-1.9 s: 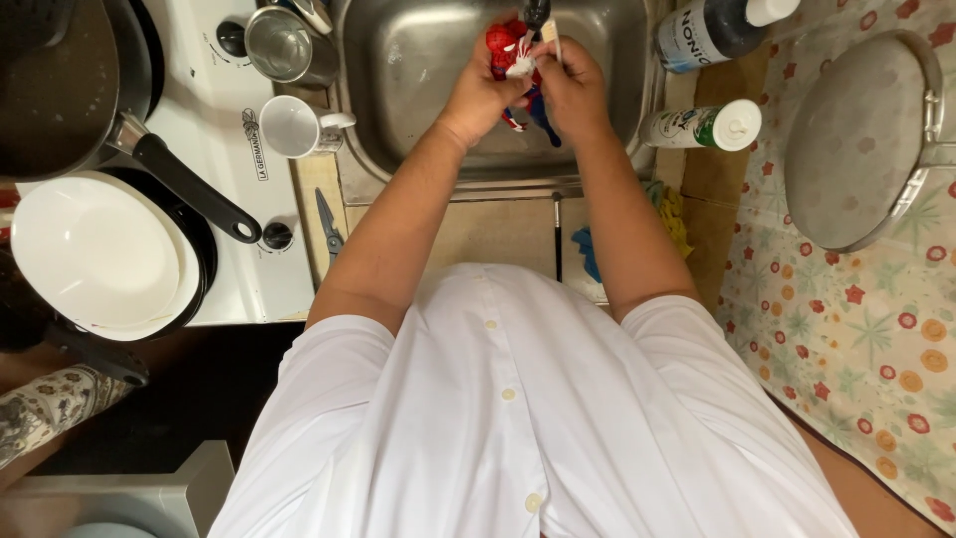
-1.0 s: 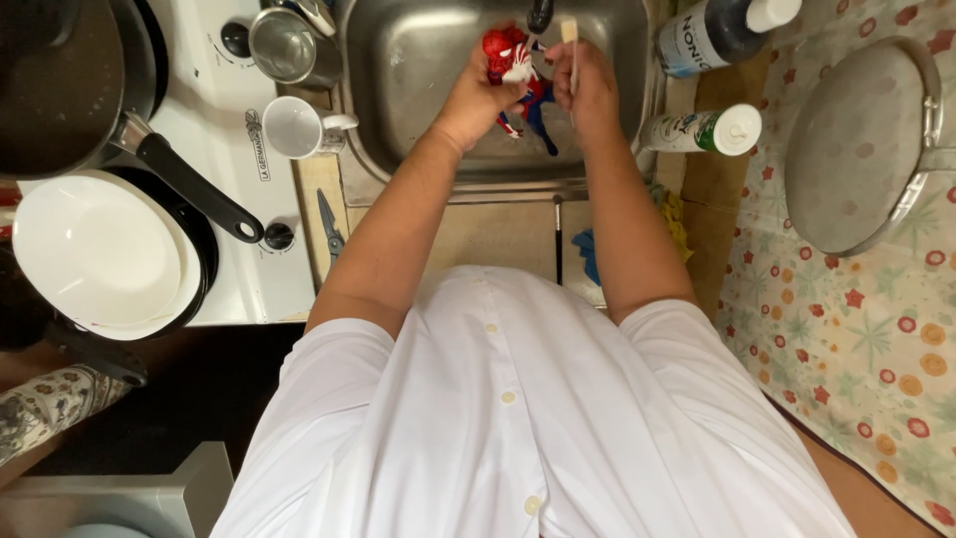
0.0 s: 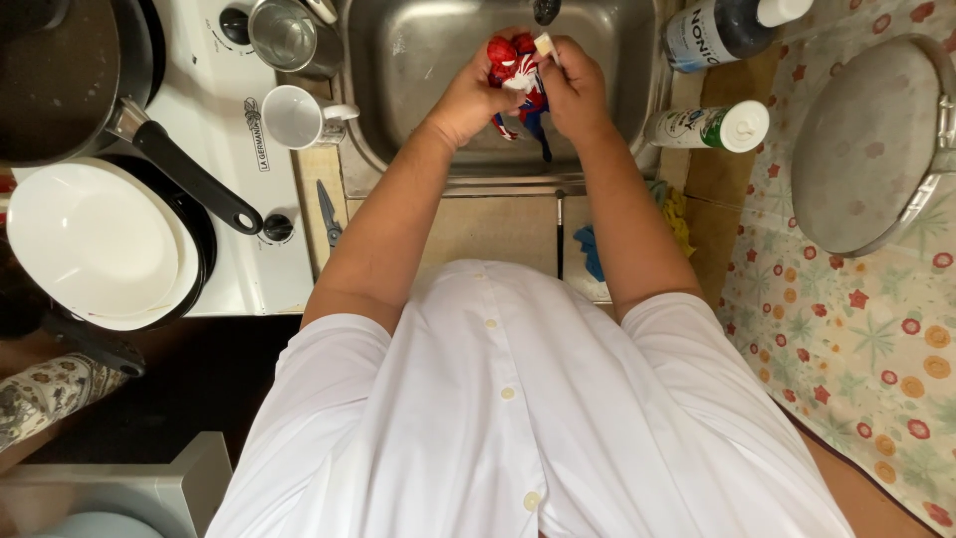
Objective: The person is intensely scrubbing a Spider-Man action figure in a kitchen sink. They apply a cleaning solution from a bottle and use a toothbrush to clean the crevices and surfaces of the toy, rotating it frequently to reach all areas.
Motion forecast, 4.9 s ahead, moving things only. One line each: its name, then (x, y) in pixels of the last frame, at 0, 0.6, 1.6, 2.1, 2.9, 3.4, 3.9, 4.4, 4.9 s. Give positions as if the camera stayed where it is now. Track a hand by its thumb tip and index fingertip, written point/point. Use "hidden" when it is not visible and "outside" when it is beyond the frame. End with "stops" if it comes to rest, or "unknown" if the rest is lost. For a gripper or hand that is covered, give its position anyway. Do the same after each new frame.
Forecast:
white toothbrush: (553, 58) (554, 56) (554, 59) (569, 53) (545, 63) (569, 73) (568, 72) (571, 60) (570, 70)
right hand: (544, 62)/(537, 62) (539, 60)/(531, 64) (548, 61)/(538, 69) (560, 56)/(547, 43) (538, 70)/(551, 93) (537, 73)/(550, 94) (541, 65)/(555, 88) (547, 52)/(573, 77) (535, 70)/(561, 88)

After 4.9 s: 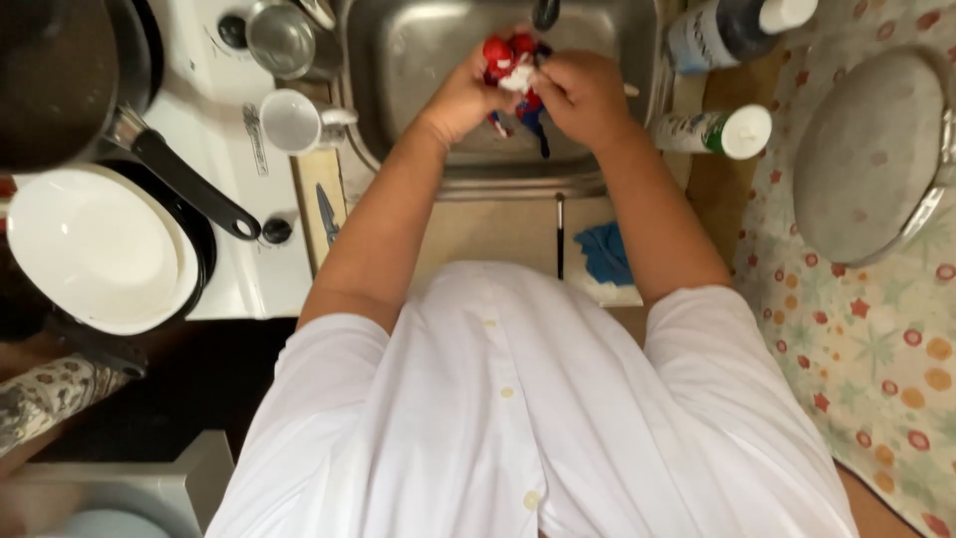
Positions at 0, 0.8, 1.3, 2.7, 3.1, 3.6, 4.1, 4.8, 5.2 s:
right hand: (533, 75)/(558, 93) (554, 56)/(572, 78) (534, 80)/(555, 91) (535, 69)/(560, 91) (536, 74)/(560, 92) (539, 71)/(560, 92) (541, 71)/(564, 86) (543, 60)/(562, 85) (542, 64)/(551, 80)

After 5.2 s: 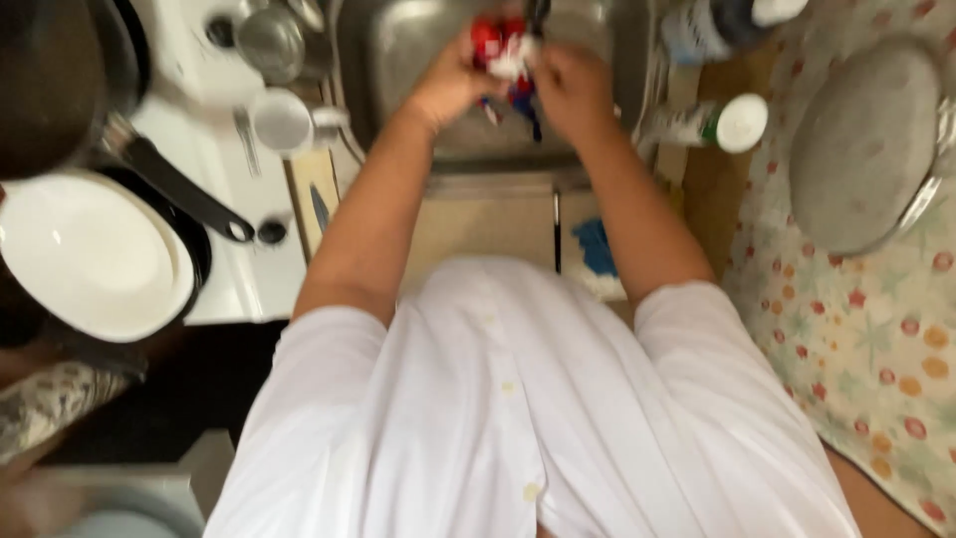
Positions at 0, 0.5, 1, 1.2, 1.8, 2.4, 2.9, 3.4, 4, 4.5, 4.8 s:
white toothbrush: (545, 60) (556, 86) (562, 82) (564, 81) (573, 63) (542, 53) (538, 48) (531, 54) (530, 55) (538, 43) (529, 62)
left hand: (504, 93)/(507, 31) (506, 95)/(512, 18) (505, 101)/(514, 34) (506, 100)/(519, 17) (515, 83)/(522, 46) (512, 87)/(527, 43) (514, 82)/(524, 22) (520, 77)/(521, 29) (520, 77)/(518, 37) (521, 73)/(521, 15) (522, 77)/(521, 22)
right hand: (532, 60)/(541, 76) (517, 80)/(537, 99) (520, 82)/(537, 93) (516, 85)/(538, 98) (532, 63)/(554, 82) (536, 50)/(556, 74) (538, 43)/(543, 65) (532, 51)/(545, 62) (533, 53)/(548, 64) (541, 41)/(551, 56) (529, 60)/(539, 69)

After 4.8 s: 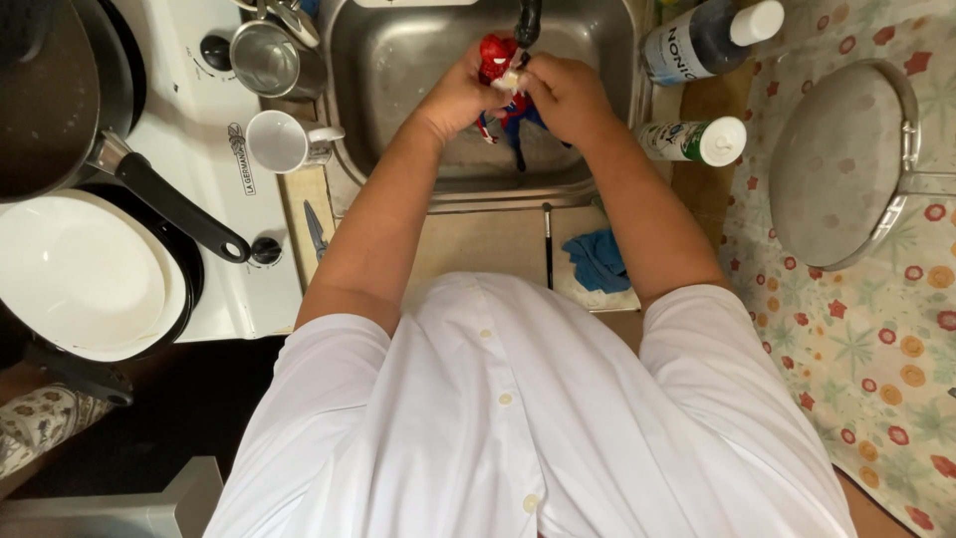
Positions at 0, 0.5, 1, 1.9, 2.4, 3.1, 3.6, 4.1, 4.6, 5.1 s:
Spider-Man action figure: (506, 85) (505, 83) (500, 78) (499, 71) (498, 77) (499, 81) (495, 73) (484, 78) (478, 95) (468, 88)
white toothbrush: (523, 81) (526, 72) (529, 67) (520, 70) (519, 80) (520, 84) (516, 79) (555, 85) (566, 130) (531, 199)
left hand: (515, 95)/(514, 43) (509, 97)/(509, 33) (507, 96)/(501, 32) (509, 98)/(498, 34) (511, 94)/(500, 34) (509, 101)/(499, 38) (507, 96)/(492, 32) (489, 94)/(470, 34) (484, 114)/(454, 52) (467, 91)/(444, 71)
right hand: (523, 79)/(532, 87) (528, 71)/(536, 83) (531, 64)/(540, 82) (525, 73)/(534, 87) (523, 77)/(532, 91) (522, 78)/(530, 93) (525, 78)/(536, 93) (555, 87)/(553, 98) (566, 138)/(562, 129) (535, 208)/(530, 193)

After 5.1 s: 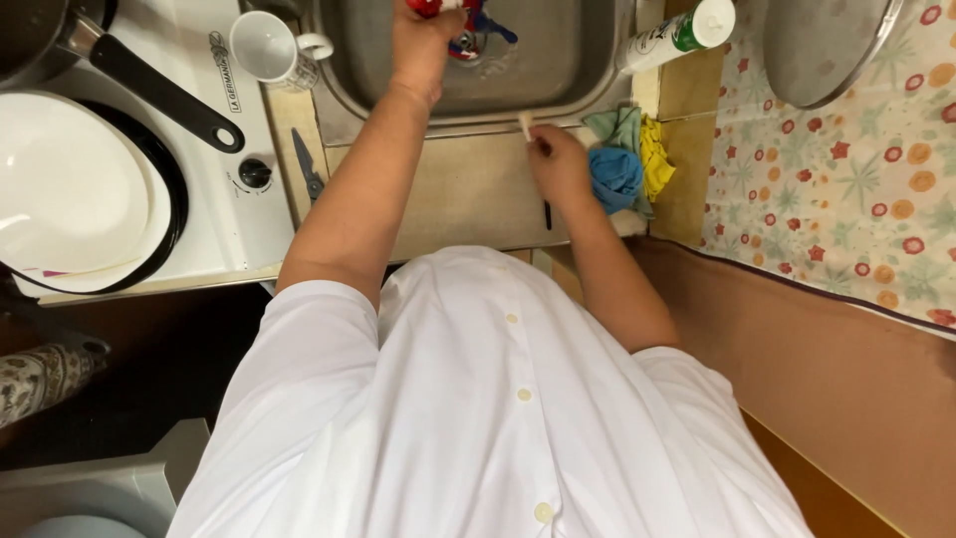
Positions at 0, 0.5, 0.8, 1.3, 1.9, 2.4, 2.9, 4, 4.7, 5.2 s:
Spider-Man action figure: (463, 15) (473, 26) (490, 19) (509, 2) outside outside outside outside outside outside
white toothbrush: (530, 136) (543, 119) (538, 121) (531, 12) outside outside outside outside outside outside
left hand: (462, 18)/outside (475, 45)/outside (487, 43)/outside (512, 31)/outside (520, 24)/outside (521, 26)/outside (524, 16)/outside (522, 14)/outside (511, 11)/outside (509, 11)/outside
right hand: (534, 145)/(529, 131) (544, 128)/(542, 121) (536, 127)/(534, 123) (530, 16)/(529, 33) outside/(555, 20) outside/(546, 21) outside/(543, 15) outside outside outside

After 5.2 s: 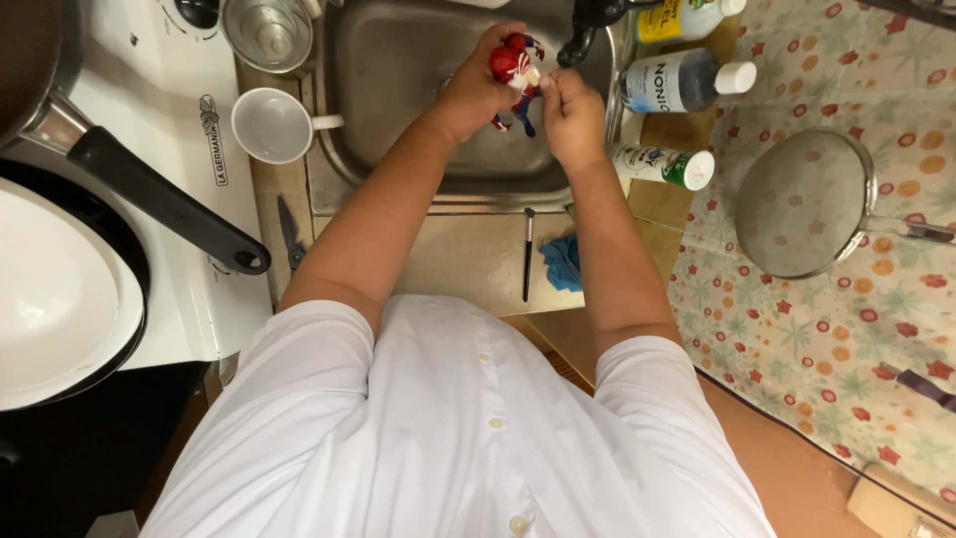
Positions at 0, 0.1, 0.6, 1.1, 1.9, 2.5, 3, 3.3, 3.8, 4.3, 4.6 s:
white toothbrush: (545, 82) (543, 82) (548, 86) (544, 96) (540, 108) (537, 114) (536, 123) (542, 115) (550, 127) (540, 125) (539, 134)
left hand: (514, 101)/(525, 31) (516, 100)/(524, 32) (518, 106)/(528, 36) (518, 110)/(529, 40) (518, 107)/(508, 35) (522, 105)/(509, 39) (527, 110)/(517, 41) (528, 116)/(518, 45) (523, 115)/(516, 45) stops
right hand: (546, 80)/(548, 91) (545, 81)/(545, 88) (550, 83)/(548, 93) (550, 95)/(549, 108) (547, 88)/(546, 111) (543, 89)/(539, 109) (540, 99)/(532, 110) (550, 89)/(541, 111) (556, 99)/(550, 116) (546, 95)/(538, 118) (545, 96)/(537, 117)

